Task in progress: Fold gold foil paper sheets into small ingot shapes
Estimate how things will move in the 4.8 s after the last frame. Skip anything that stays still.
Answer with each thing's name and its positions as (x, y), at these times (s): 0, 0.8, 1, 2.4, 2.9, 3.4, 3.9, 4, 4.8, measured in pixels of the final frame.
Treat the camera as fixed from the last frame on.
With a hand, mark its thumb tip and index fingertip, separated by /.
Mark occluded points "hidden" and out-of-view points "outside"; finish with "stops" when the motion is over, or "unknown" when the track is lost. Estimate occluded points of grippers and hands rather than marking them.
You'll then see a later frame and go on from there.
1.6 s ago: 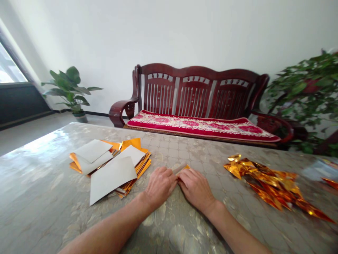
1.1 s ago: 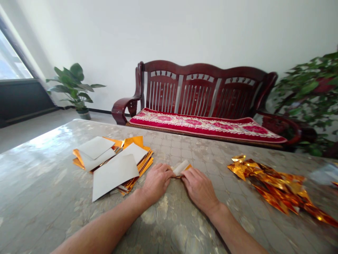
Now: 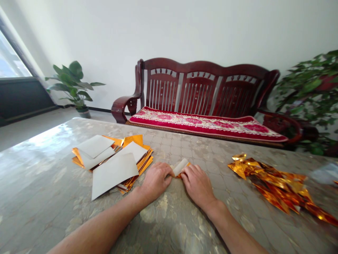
left hand: (169, 176)/(173, 178) (174, 175)/(173, 177) (174, 175)/(174, 176) (173, 174)/(173, 175) (175, 173)/(172, 176) (174, 172)/(173, 175) (173, 174)/(172, 176) (173, 174)/(172, 176) (176, 179)/(183, 174)

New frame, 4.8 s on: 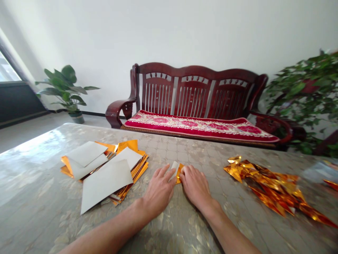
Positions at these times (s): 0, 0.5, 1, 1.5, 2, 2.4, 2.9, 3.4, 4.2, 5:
gold foil paper piece: (177, 174) (179, 181) (180, 184) (181, 185) (181, 186) (179, 186) (179, 188) (179, 189) (179, 190) (178, 184)
left hand: (172, 186)/(179, 180) (180, 195)/(178, 194) (180, 201)/(181, 193) (181, 198)/(181, 193) (180, 198)/(180, 187) (180, 199)/(180, 187) (180, 199)/(179, 188) (179, 199)/(179, 188) (179, 199)/(179, 186) (182, 207)/(182, 205)
right hand: (183, 173)/(183, 175) (185, 180)/(184, 184) (186, 175)/(184, 176) (182, 175)/(182, 177) (182, 178)/(181, 179) (182, 178)/(178, 180) (180, 180)/(177, 180) (180, 181)/(178, 185) (181, 183)/(178, 186) (182, 186)/(179, 191)

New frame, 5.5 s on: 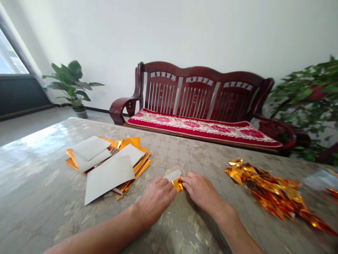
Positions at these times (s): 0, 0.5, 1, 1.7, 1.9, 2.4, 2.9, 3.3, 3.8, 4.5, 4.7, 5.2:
left hand: (174, 197)/(173, 197) (172, 192)/(173, 190) (172, 196)/(180, 187) (171, 195)/(178, 188) (172, 194)/(179, 189) (173, 182)/(173, 188) (171, 180)/(169, 170) (167, 175)/(168, 178) (168, 175)/(166, 180) (165, 173)/(164, 174) stops
right hand: (184, 182)/(183, 188) (182, 179)/(180, 181) (181, 179)/(176, 179) (179, 176)/(182, 181) (182, 176)/(184, 181) (182, 177)/(181, 173) (182, 177)/(179, 173) (180, 178)/(179, 179) (181, 180)/(180, 181) (184, 178)/(180, 179) (180, 179)/(181, 181) (175, 180)/(170, 176)

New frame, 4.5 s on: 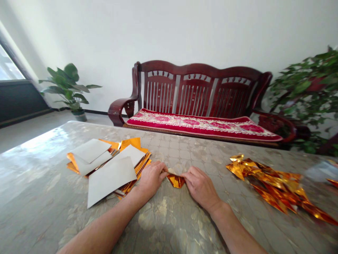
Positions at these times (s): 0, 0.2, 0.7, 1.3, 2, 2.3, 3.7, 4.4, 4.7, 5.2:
left hand: (166, 172)/(165, 174) (167, 172)/(165, 174) (167, 172)/(165, 174) (167, 172)/(167, 172) (173, 178)/(174, 176) (173, 178)/(173, 176) (170, 181)/(170, 184) (170, 178)/(167, 175) (170, 181)/(167, 181) (169, 177)/(175, 173)
right hand: (185, 177)/(181, 178) (181, 177)/(182, 179) (177, 179)/(171, 175) (177, 180)/(172, 179) (187, 175)/(182, 173) (188, 181)/(182, 175) (191, 182)/(183, 183) (187, 177)/(187, 179) (187, 179)/(187, 181) (186, 179)/(181, 180)

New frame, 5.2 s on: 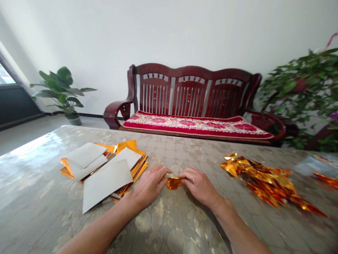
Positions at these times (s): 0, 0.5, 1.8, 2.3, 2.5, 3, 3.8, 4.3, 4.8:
gold foil paper piece: (173, 183) (175, 179) (177, 173) (173, 176) (172, 176) (172, 177) (172, 178) (170, 174) (172, 177)
left hand: (165, 178)/(171, 174) (175, 178)/(175, 184) (176, 178)/(177, 180) (170, 171)/(168, 171) (169, 171)/(169, 171) (170, 170)/(169, 175) (170, 171)/(168, 168) (164, 170)/(168, 169) (170, 175)/(169, 178)
right hand: (182, 179)/(178, 180) (183, 177)/(177, 179) (177, 169)/(177, 172) (176, 173)/(175, 169) (175, 173)/(173, 170) (174, 173)/(172, 172) (174, 174)/(171, 174) (179, 176)/(174, 167) (176, 177)/(173, 174)

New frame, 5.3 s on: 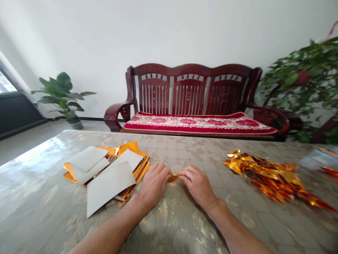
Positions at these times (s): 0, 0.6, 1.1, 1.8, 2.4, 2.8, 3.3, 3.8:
gold foil paper piece: (174, 176) (176, 177) (175, 181) (175, 185) (175, 184) (175, 183) (179, 176) (178, 173)
left hand: (170, 173)/(169, 177) (175, 176)/(172, 181) (176, 174)/(176, 180) (179, 172)/(176, 182) (175, 173)/(176, 181) (174, 174)/(175, 181) (176, 174)/(179, 169) (174, 175)/(174, 168)
right hand: (179, 175)/(178, 177) (178, 175)/(178, 181) (180, 169)/(177, 170) (181, 172)/(180, 172) (177, 171)/(178, 174) (178, 172)/(179, 175) (186, 164)/(186, 168) (185, 166)/(185, 165)

